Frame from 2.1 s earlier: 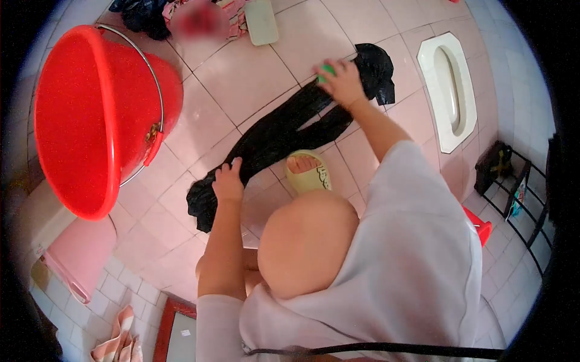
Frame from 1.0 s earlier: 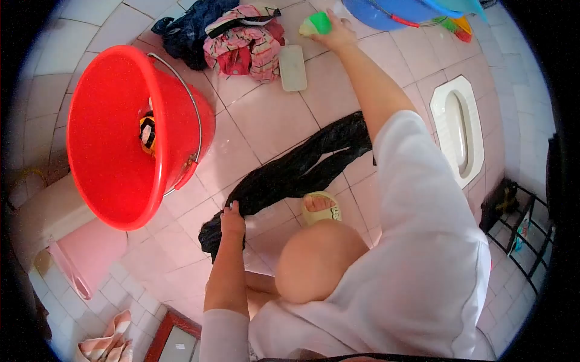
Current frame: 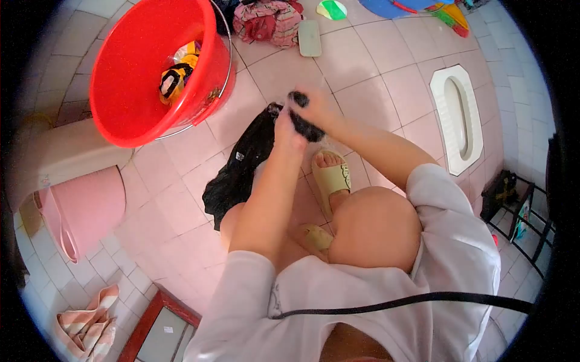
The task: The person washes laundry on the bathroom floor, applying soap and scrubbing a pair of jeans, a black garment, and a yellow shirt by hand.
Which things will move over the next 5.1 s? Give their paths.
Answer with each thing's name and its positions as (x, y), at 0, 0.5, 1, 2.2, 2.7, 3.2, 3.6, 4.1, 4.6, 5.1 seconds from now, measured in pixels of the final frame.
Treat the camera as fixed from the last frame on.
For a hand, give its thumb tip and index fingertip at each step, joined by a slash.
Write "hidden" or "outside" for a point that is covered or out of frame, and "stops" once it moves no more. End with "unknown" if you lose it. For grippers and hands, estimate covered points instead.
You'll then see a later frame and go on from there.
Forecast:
black trousers: (256, 149) (242, 162) (220, 159) hidden hidden hidden hidden hidden hidden hidden
left hand: (285, 103)/(296, 99) (271, 108)/(283, 100) (241, 113)/(253, 100) unknown
right hand: (285, 111)/(287, 101) (276, 105)/(280, 94) (250, 112)/(251, 92) unknown

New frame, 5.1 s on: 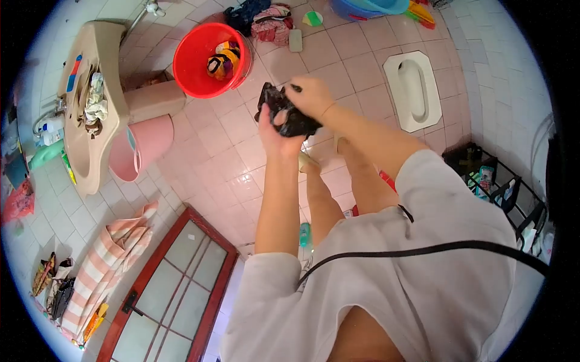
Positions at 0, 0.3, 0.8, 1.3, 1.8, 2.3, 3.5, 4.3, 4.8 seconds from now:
black trousers: (288, 116) (280, 106) (280, 111) (283, 107) (303, 98) (285, 123) (287, 118) (294, 109) (297, 89)
left hand: (262, 105)/(282, 93) (244, 85)/(260, 85) (221, 105)/(232, 110) (256, 97)/(269, 105) (273, 103)/(286, 113) (274, 93)/(287, 96) (275, 99)/(291, 100) (265, 90)/(281, 90) (266, 104)/(285, 103)
right hand: (286, 87)/(291, 89) (289, 133)/(282, 109) (306, 138)/(298, 114) (274, 118)/(286, 105) (278, 140)/(280, 125) (278, 172)/(285, 155) (280, 130)/(287, 116) (286, 176)/(290, 161) (274, 133)/(284, 125)

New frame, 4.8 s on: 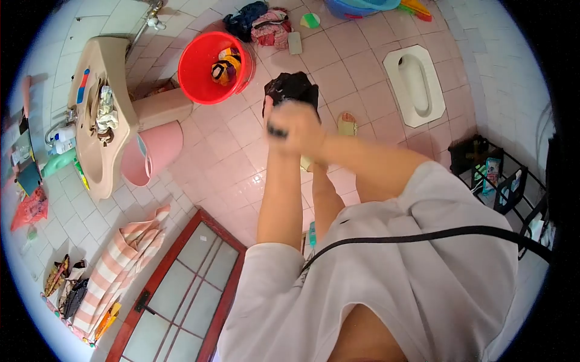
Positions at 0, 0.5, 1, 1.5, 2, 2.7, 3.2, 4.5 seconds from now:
black trousers: (290, 92) (287, 107) (283, 92) (289, 109) (291, 94) (273, 86) (295, 108) (292, 101)
left hand: (263, 108)/(280, 106) (265, 97)/(281, 86) (262, 98)/(280, 84) (269, 89)/(287, 84) (279, 93)/(287, 90) (284, 109)/(285, 108) (290, 102)/(299, 95) (281, 100)/(291, 104)
right hand: (270, 134)/(279, 126) (275, 88)/(290, 89) (287, 82)/(291, 69) (283, 174)/(288, 163) (285, 99)/(299, 99) (273, 104)/(274, 91) (284, 93)/(294, 84) (286, 141)/(291, 127)

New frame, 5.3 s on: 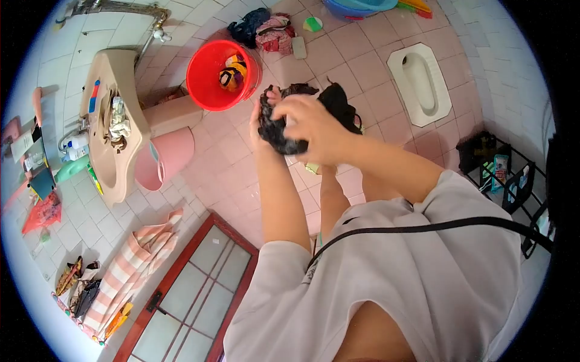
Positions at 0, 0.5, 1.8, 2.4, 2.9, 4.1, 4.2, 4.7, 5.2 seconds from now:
black trousers: (283, 125) (301, 108) (280, 104) (292, 105) (313, 110) (301, 105) (291, 109) (314, 101) (293, 93)
left hand: (252, 100)/(272, 88) (275, 94)/(289, 93) (258, 103)/(274, 87) (269, 103)/(286, 98) (314, 88)/(308, 88) (268, 85)/(281, 77) (265, 89)/(278, 91) (262, 98)/(278, 110) (255, 90)/(278, 72)
right hand: (297, 150)/(296, 137) (280, 161)/(288, 145) (285, 127)/(291, 110) (278, 126)/(287, 116) (300, 85)/(310, 79) (272, 77)/(288, 70) (275, 109)/(290, 99) (277, 113)/(289, 100) (301, 119)/(307, 106)

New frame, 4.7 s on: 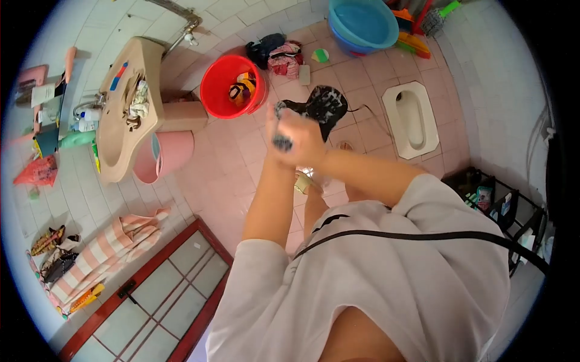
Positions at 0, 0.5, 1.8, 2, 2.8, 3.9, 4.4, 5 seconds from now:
black trousers: (308, 110) (293, 103) (290, 105) (288, 110) (290, 111) (283, 105) (284, 120) (295, 126)
left hand: (268, 104)/(279, 114) (265, 95)/(284, 85) (266, 98)/(285, 90) (268, 108)/(280, 105) (281, 102)/(294, 100) (289, 118)/(295, 120) (283, 112)/(292, 115) (285, 112)/(298, 108)
right hand: (279, 113)/(289, 105) (296, 123)/(303, 115) (290, 97)/(300, 92) (288, 118)/(290, 114) (290, 101)/(299, 101) (277, 122)/(289, 122) (294, 121)/(297, 119) (292, 109)/(295, 111)

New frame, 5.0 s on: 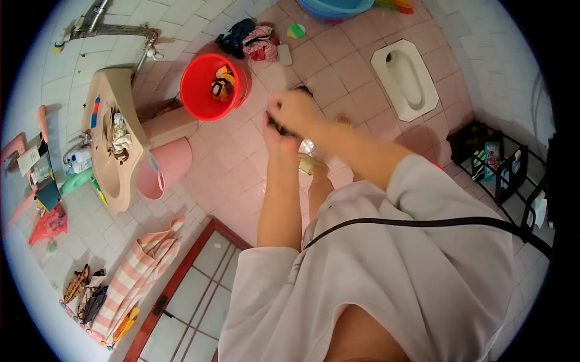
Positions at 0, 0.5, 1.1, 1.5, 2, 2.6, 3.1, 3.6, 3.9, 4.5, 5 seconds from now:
black trousers: (279, 123) (278, 115) (276, 109) (274, 110) (282, 116) (268, 108) (285, 111) (295, 98) (283, 103) (277, 118) (279, 92)
left hand: (265, 110)/(278, 103) (239, 112)/(264, 110) (263, 105)/(274, 100) (265, 106)/(276, 99) (253, 107)/(273, 98) (248, 109)/(260, 90) (241, 96)/(252, 95) (255, 97)/(272, 90) (252, 105)/(273, 98) (243, 108)/(272, 93) (253, 106)/(273, 96)
right hand: (270, 107)/(274, 107) (271, 111)/(284, 105) (269, 119)/(274, 107) (269, 120)/(273, 111) (282, 95)/(282, 81) (265, 122)/(271, 103) (263, 171)/(269, 161) (265, 105)/(277, 99) (266, 125)/(274, 116) (279, 144)/(286, 134) (262, 127)/(274, 120)

